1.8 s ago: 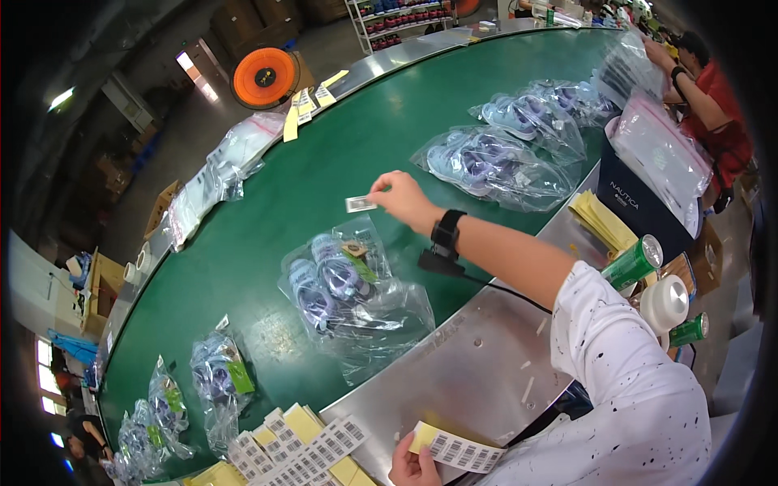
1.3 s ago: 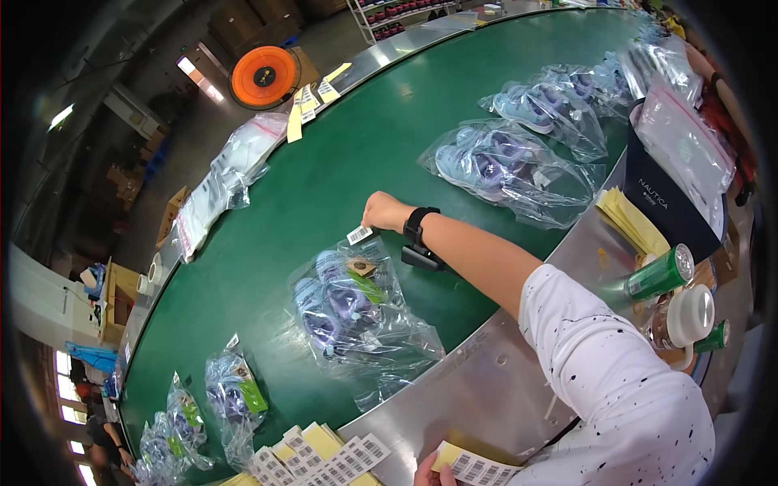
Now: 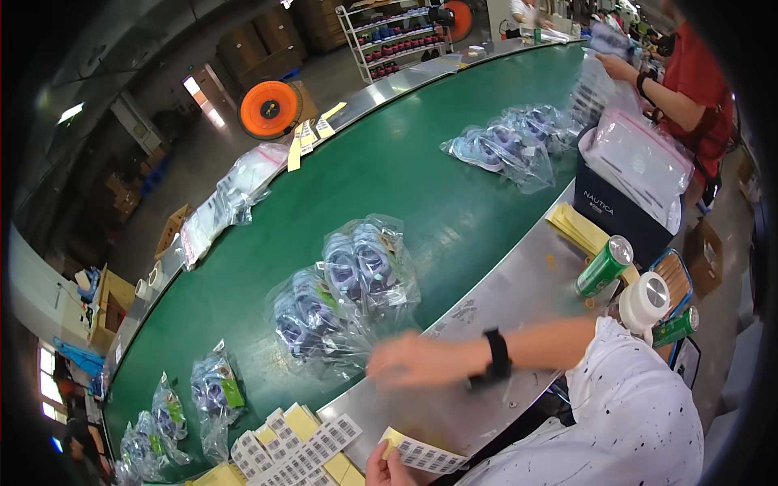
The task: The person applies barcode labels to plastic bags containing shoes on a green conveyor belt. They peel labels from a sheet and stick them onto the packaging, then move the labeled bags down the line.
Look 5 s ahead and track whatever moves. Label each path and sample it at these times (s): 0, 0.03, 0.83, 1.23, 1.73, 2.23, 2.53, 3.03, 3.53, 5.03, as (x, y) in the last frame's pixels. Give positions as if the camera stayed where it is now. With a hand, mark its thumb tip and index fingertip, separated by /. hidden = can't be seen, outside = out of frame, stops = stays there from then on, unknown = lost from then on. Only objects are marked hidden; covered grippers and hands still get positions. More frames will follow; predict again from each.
barcode label strip with yellow backing: (421, 453) (420, 455) hidden hidden (432, 445) (436, 447) (439, 448) (435, 447) (437, 439) (438, 447)
clear bag of blue shoes: (365, 267) (365, 267) (365, 267) (365, 267) (365, 267) (335, 291) (334, 290) (283, 333) stops
clear bag of blue shoes: (496, 154) (496, 154) (496, 154) (496, 154) (496, 154) (496, 154) (496, 154) (496, 154) (460, 175) (342, 288)
left hand: (395, 453)/(387, 442) (393, 454)/(387, 443) (402, 442)/(400, 434) (408, 443)/(405, 433) (412, 441)/(387, 420) (408, 444)/(386, 431) (412, 446)/(392, 434) (410, 442)/(385, 430) (423, 440)/(400, 428) (416, 442)/(406, 435)
right hand: (385, 354)/(374, 339) (390, 390)/(382, 381) (424, 435)/(428, 428) (418, 434)/(423, 427) (426, 423)/(426, 419) (372, 243)/(371, 248) (362, 243)/(362, 245) (364, 233)/(369, 221) (480, 167)/(479, 157) (429, 430)/(429, 424)

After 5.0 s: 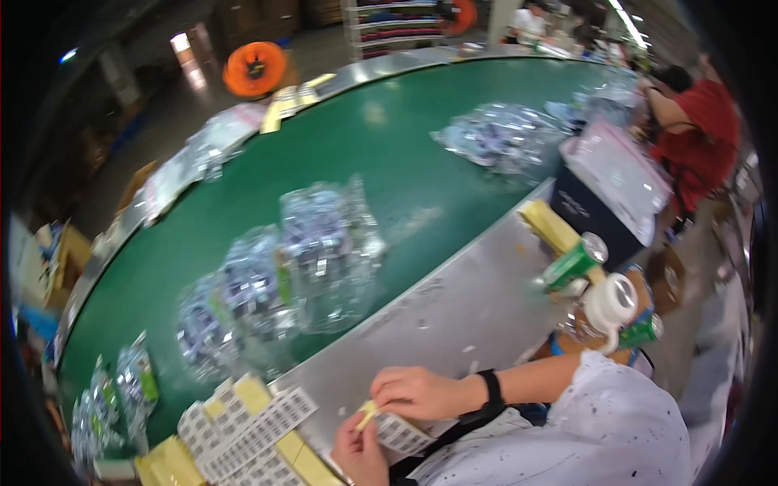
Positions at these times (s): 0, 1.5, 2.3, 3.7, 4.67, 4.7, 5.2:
barcode label strip with yellow backing: (395, 430) (401, 418) (398, 422) (403, 424) (380, 408) (384, 403) hidden
clear bag of blue shoes: (326, 243) (326, 243) (326, 243) (291, 259) (271, 273) stops
clear bag of blue shoes: (492, 137) (492, 137) (492, 137) (492, 137) (441, 162) (447, 161) (356, 220)
small white barcode label: hidden (332, 149) (353, 143) (331, 205) (233, 266) stops
left hand: (372, 424)/(362, 415) (384, 417)/(357, 401) (385, 421)/(361, 406) (390, 423)/(367, 408) (388, 420)/(354, 402) (390, 419)/(354, 401) (378, 413)/(370, 403)
right hand: (387, 411)/(387, 404) (339, 186)/(360, 159) (341, 188)/(357, 173) (331, 221)/(333, 223) (454, 142)/(456, 128) (459, 147)/(462, 133) (355, 284)/(352, 265)

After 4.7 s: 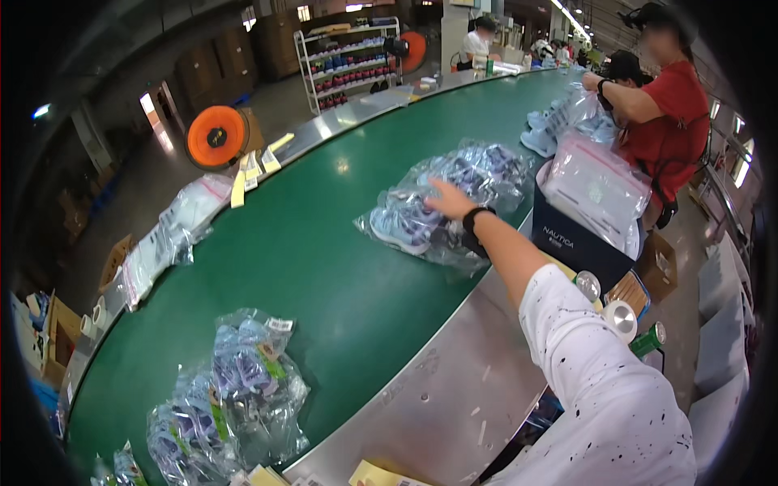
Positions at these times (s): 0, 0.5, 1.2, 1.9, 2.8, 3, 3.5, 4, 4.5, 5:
barcode label strip with yellow backing: (391, 479) hidden hidden outside outside outside outside outside stops
clear bag of blue shoes: (413, 221) (332, 315) (296, 353) (296, 353) (296, 353) (296, 353) (296, 353) (296, 353) (296, 353) (258, 381)
small white barcode label: hidden hidden hidden hidden hidden hidden hidden (297, 335) (285, 285) (269, 313)
left hand: outside/(361, 481) outside/(378, 480) outside outside outside outside outside outside outside outside
right hand: (424, 200)/(424, 184) (339, 373)/(333, 353) outside/(393, 485) outside/(395, 485) outside outside outside (327, 345)/(322, 322) (298, 306)/(298, 280) (275, 304)/(278, 306)

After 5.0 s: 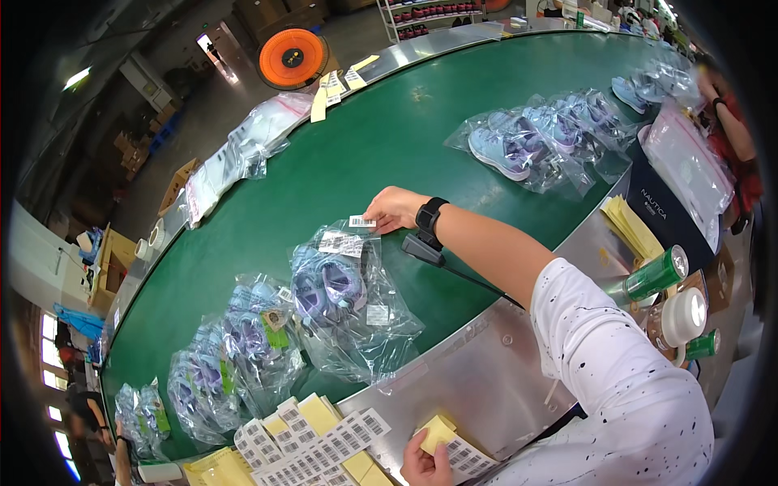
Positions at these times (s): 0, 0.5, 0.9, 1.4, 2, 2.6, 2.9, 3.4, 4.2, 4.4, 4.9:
barcode label strip with yellow backing: (456, 451) (449, 448) (455, 445) (443, 451) (469, 453) (471, 437) (471, 440) (471, 435) (475, 433) (476, 430) (479, 421)
clear bag of blue shoes: (343, 295) (325, 312) stops
clear bag of blue shoes: (508, 147) (508, 147) (506, 152) (401, 261) (401, 261) (401, 261) (391, 261) (394, 270) stops
clear bag of blue shoes: (558, 134) (558, 134) (558, 134) (558, 134) (558, 134) (558, 134) (558, 134) (558, 134) (558, 134) (517, 152) (449, 212)
small white barcode label: (362, 221) (337, 255) stops
small white barcode label: hidden hidden hidden hidden hidden (420, 164) (395, 167) (412, 178) (391, 200) stops
left hand: (440, 444)/(425, 430) (435, 445)/(413, 430) (438, 443)/(414, 427) (417, 449)/(409, 438) (438, 441)/(429, 428) (440, 433)/(420, 418) (441, 436)/(426, 422) (449, 437)/(436, 422) (450, 430)/(433, 418) (456, 425)/(434, 413) (458, 418)/(438, 407)
right hand: (364, 216)/(367, 218) (379, 205)/(377, 178) (511, 144)/(509, 122) (439, 421)/(445, 407) (454, 434)/(456, 428) (413, 201)/(413, 177) (392, 192)/(391, 172) (412, 174)/(414, 171) (424, 174)/(428, 160) (516, 117)/(515, 113) (468, 214)/(460, 189)

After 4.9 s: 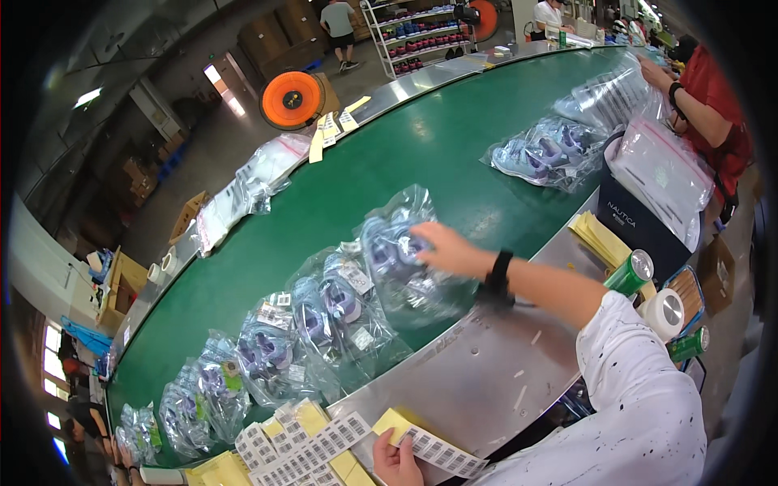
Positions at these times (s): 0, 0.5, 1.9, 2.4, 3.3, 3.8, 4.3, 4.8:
barcode label strip with yellow backing: (429, 446) (433, 455) (439, 446) (437, 448) (413, 428) (410, 432) (443, 450) (432, 449)
clear bag of blue shoes: (405, 252) (382, 276) (382, 276) (369, 280) (293, 329) stops
clear bag of blue shoes: (531, 158) (531, 158) (531, 158) (531, 158) (496, 187) (396, 271) stops
small white barcode label: hidden hidden (436, 192) (402, 226) (392, 238) hidden hidden hidden
left hand: (407, 441)/(390, 429) (404, 441)/(401, 434) (408, 439)/(395, 428) (406, 440)/(395, 429) (406, 437)/(386, 424) (398, 439)/(394, 431) (413, 440)/(407, 429) (422, 437)/(416, 429)
right hand: (422, 253)/(415, 230) (417, 433)/(416, 429) (430, 219)/(437, 201) (406, 220)/(410, 219) (506, 179)/(505, 163) (405, 359)/(393, 348) (423, 427)/(425, 423) (432, 422)/(435, 418)

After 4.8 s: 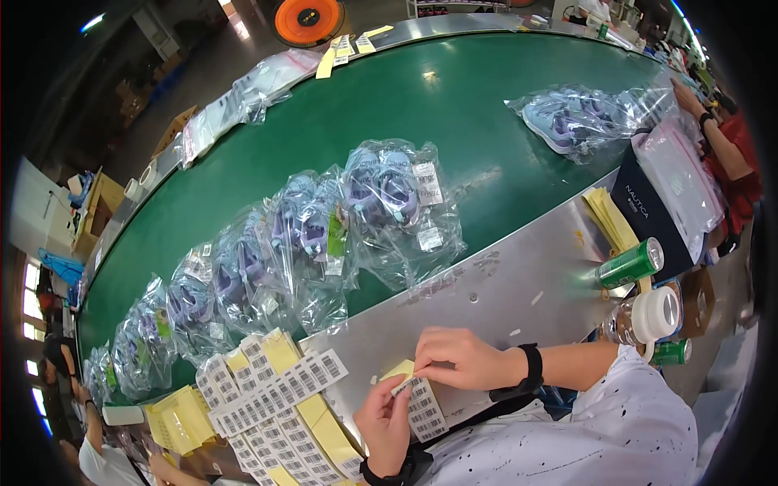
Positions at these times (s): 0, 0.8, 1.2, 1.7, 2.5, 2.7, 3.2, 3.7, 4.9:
barcode label strip with yellow backing: (418, 403) (409, 393) (404, 392) (409, 390) (410, 395) (411, 394) (411, 389) (410, 383) (416, 381)
clear bag of blue shoes: (395, 203) (395, 203) (395, 203) (358, 216) (352, 221) (351, 217) (359, 204) stops
clear bag of blue shoes: (566, 122) (566, 122) (566, 122) (566, 122) (566, 122) (566, 122) (536, 120) (443, 177) (407, 201)
small white barcode label: hidden hidden hidden (375, 97) (397, 92) (400, 111) (395, 133) stops
left hand: (407, 388)/(402, 378) (395, 392)/(375, 367) (391, 387)/(365, 365) (388, 388)/(365, 370) (391, 394)/(372, 376) (392, 393)/(374, 375) (395, 389)/(368, 369) (399, 383)/(392, 368) (401, 380)/(372, 360)
right hand: (424, 372)/(427, 368) (406, 371)/(410, 363) (413, 268)/(414, 265) (371, 156)/(374, 136) (383, 131)/(389, 130) (382, 145)/(385, 144) (500, 110)/(500, 97) (438, 177)/(436, 155) (441, 226)/(441, 219)

